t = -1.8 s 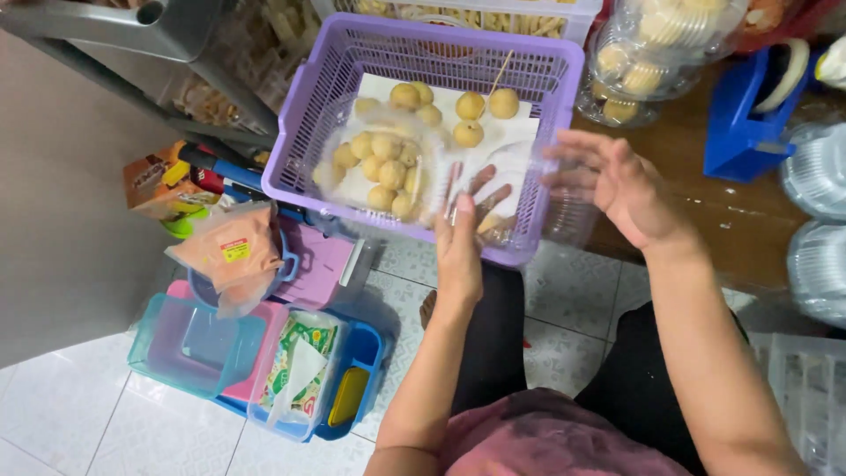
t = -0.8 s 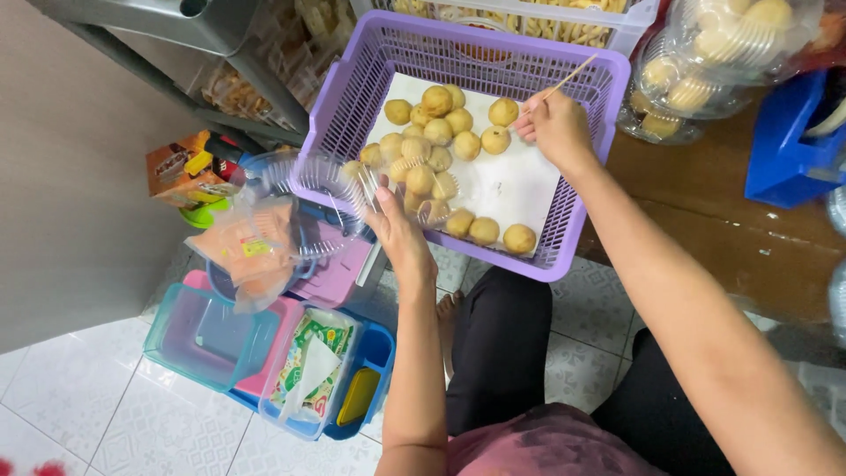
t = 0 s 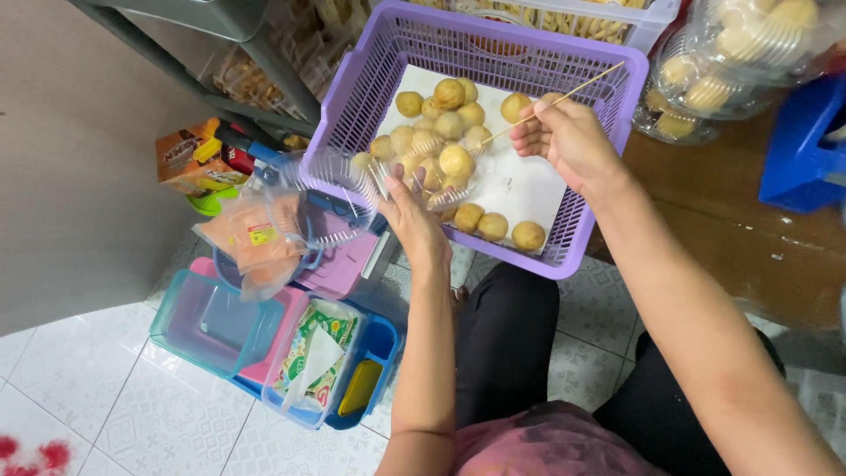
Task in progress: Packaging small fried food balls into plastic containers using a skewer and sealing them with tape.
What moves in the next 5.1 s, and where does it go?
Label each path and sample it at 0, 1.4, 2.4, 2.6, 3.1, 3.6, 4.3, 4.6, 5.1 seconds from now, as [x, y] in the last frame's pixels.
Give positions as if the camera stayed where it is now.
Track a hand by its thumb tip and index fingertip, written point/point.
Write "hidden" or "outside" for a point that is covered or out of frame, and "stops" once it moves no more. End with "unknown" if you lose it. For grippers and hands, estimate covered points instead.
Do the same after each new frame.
clear plastic clamshell container: [383, 188] [355, 195] [378, 188] [375, 190] [351, 194] [348, 191] [349, 192] [353, 194] [338, 197]
wooden skewer: [549, 106] [503, 101] [518, 86] [531, 76] [528, 57] [496, 77] [545, 72] [492, 96] [498, 178]
fried food ball: [456, 161] [424, 163] [453, 161] [452, 161] [426, 166] [426, 165] [426, 164] [434, 158] [414, 147]
fried food ball: [477, 139] [475, 141] [426, 139] [428, 139] [396, 144] [394, 141] [395, 140] [399, 135] [378, 139]
fried food ball: [449, 126] [449, 126] [449, 126] [449, 126] [449, 126] [449, 126] [459, 87] [394, 161] [405, 178]
left hand: [385, 181]/[385, 180] [348, 193]/[339, 190] [369, 188]/[356, 173] [367, 190]/[352, 176] [346, 192]/[333, 182] [343, 191]/[332, 183] [344, 191]/[336, 181] [352, 188]/[342, 178] [338, 195]/[330, 188]
right hand: [539, 104]/[522, 113] [490, 115]/[490, 124] [502, 86]/[486, 100] [515, 78]/[499, 92] [507, 72]/[499, 85] [484, 95]/[479, 103] [538, 71]/[522, 72] [477, 98]/[455, 110] [476, 177]/[459, 180]

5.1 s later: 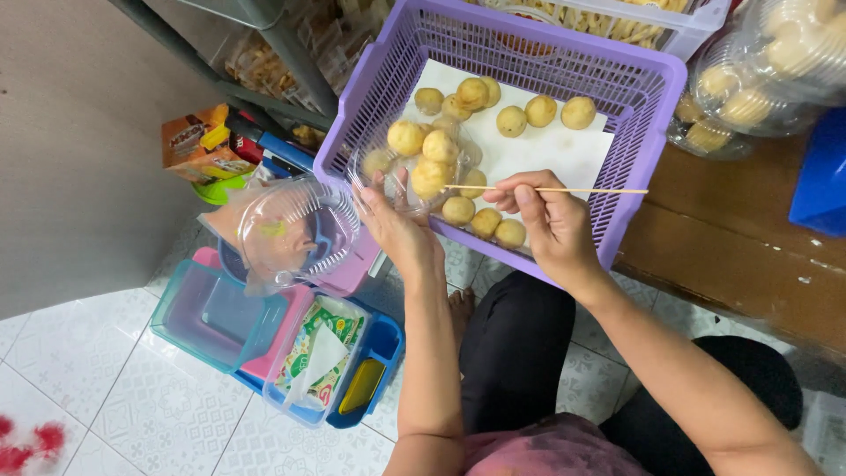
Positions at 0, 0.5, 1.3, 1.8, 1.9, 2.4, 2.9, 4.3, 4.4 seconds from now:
clear plastic clamshell container: [360, 196] [346, 202] [367, 215] [549, 301] [585, 307] [702, 310] [755, 278] [713, 247] [714, 246]
wooden skewer: [545, 189] [509, 116] [474, 152] stops
fried food ball: [440, 147] [423, 153] [462, 190] [636, 391] [653, 416] [713, 423] [708, 352] [699, 274] [704, 271]
fried food ball: [406, 138] [387, 143] [431, 165] [647, 332] [676, 362] [754, 384] [764, 345] [736, 262] [739, 260]
fried food ball: [430, 178] [398, 180] [432, 215] [580, 373] [598, 389] [679, 376] [705, 312] [690, 242] [693, 240]
left hand: [361, 194]/[350, 186] [344, 201]/[340, 193] [360, 218]/[358, 197] [528, 307]/[530, 259] [562, 310]/[571, 266] [673, 305]/[694, 293] [694, 292]/[715, 301] [682, 222]/[684, 232] [695, 223]/[682, 229]
right hand: [517, 186]/[497, 188] [493, 125]/[489, 133] [531, 150]/[531, 133] [623, 198]/[573, 194] [638, 214]/[586, 204] [726, 235]/[704, 200] [826, 225]/[822, 194] [769, 284]/[771, 265] [761, 281]/[768, 262]

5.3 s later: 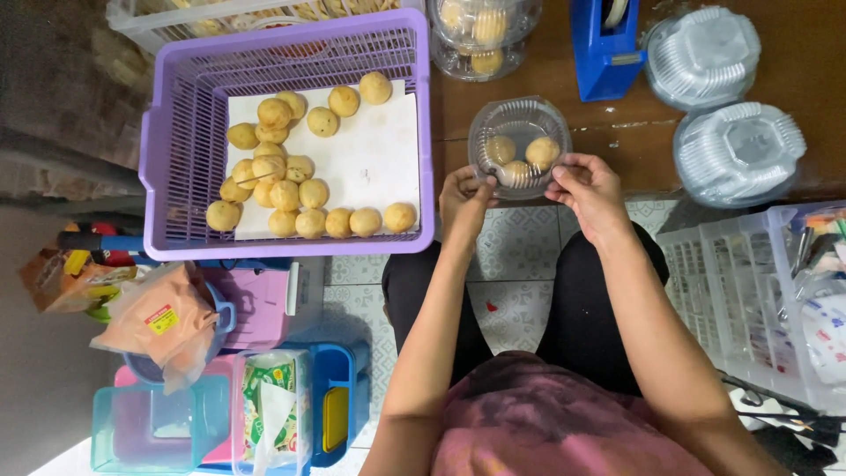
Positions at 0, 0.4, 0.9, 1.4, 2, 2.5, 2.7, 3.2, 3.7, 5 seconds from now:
piece of clear tape: hidden hidden hidden hidden hidden [619, 40] [625, 31] [624, 59] [623, 65] [617, 71]
left hand: [493, 179]/[476, 171] [489, 174]/[479, 175] [488, 174]/[479, 176] [494, 176]/[479, 177] [481, 190]/[468, 189] stops
right hand: [557, 168]/[565, 158] [553, 167]/[559, 169] [552, 167]/[557, 171] [571, 154]/[580, 161] [629, 36]/[631, 63] [620, 37]/[617, 44] [627, 28]/[627, 40] [626, 60]/[624, 68] [624, 69]/[623, 73] [617, 75]/[618, 84]

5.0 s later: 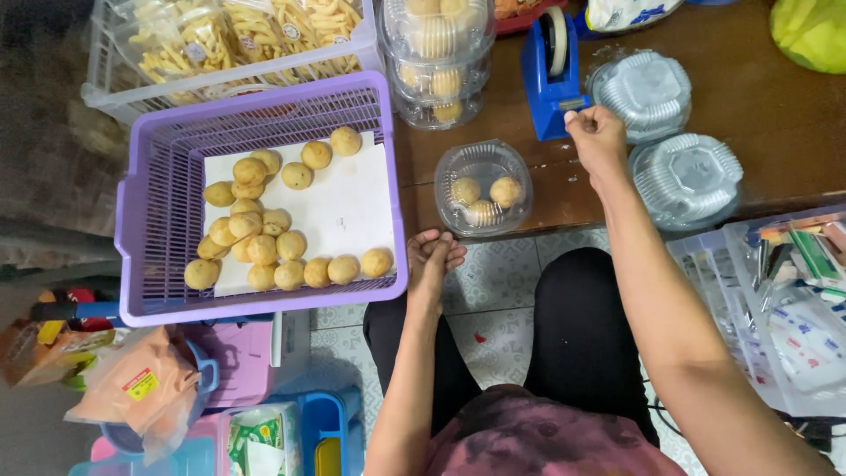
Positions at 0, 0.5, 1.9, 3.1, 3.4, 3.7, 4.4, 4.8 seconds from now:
piece of clear tape: [570, 112] [567, 153] [491, 231] stops
left hand: [448, 234]/[436, 233] [454, 236]/[445, 234] [483, 227]/[487, 233] [485, 225]/[488, 230] [485, 225]/[487, 232] stops
right hand: [570, 116]/[572, 124] [575, 150]/[573, 151] [499, 233]/[518, 226] [496, 224]/[523, 224] [495, 228]/[523, 226] [495, 234]/[520, 224] stops

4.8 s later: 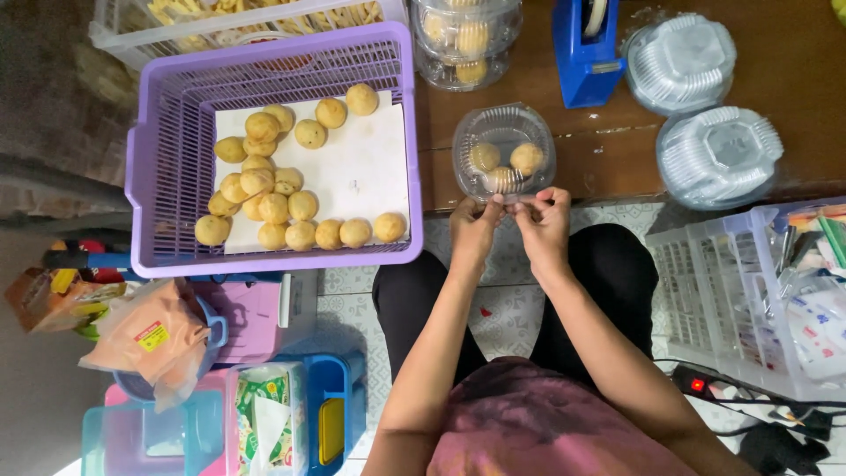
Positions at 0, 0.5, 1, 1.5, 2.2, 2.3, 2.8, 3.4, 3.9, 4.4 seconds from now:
clear plastic clamshell container: [504, 155] [504, 154] [501, 153] [500, 154] [593, 118] [657, 95] [837, 22] outside stops
fried food ball: [501, 180] [501, 180] [500, 179] [500, 180] [586, 151] [647, 129] [818, 56] [792, 20] stops
fried food ball: [526, 159] [526, 159] [524, 156] [523, 158] [619, 124] [687, 103] outside [828, 0] stops
fried food ball: [484, 157] [484, 157] [481, 157] [481, 158] [566, 120] [629, 96] [804, 28] outside [771, 5] [771, 5]
left hand: [496, 195]/[497, 204] [500, 194]/[499, 203] [496, 194]/[495, 204] [459, 181]/[443, 174] [541, 141]/[533, 128] [606, 112]/[596, 99] outside/[767, 33] outside/[759, 10] outside/[785, 10] [692, 158]/[686, 147]
right hand: [515, 203]/[538, 195] [512, 193]/[540, 193] [513, 189]/[536, 191] [556, 156]/[564, 149] [659, 115]/[660, 96] [730, 96]/[733, 76] outside [838, 27]/outside outside [728, 164]/[818, 114]

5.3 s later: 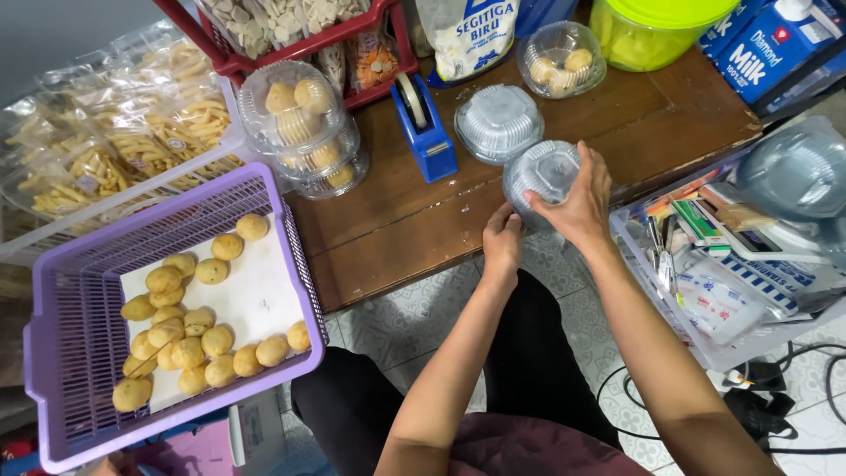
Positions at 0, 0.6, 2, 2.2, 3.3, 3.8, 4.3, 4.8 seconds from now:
clear plastic clamshell container: [547, 178] [549, 164] [551, 169] [553, 160] [446, 144] [335, 214] [260, 263] [242, 279]
left hand: [513, 213]/[510, 203] [521, 197]/[514, 189] [514, 204]/[514, 198] [513, 205]/[511, 198] [396, 197]/[403, 172] [258, 288]/[268, 245] [224, 336]/[203, 308] [191, 351]/[180, 318]
right hand: [527, 199]/[583, 143] [529, 193]/[589, 133] [533, 189]/[581, 135] [534, 183]/[582, 124] [541, 175]/[447, 181] [381, 244]/[312, 281] [324, 274]/[303, 266] [299, 279]/[303, 261]

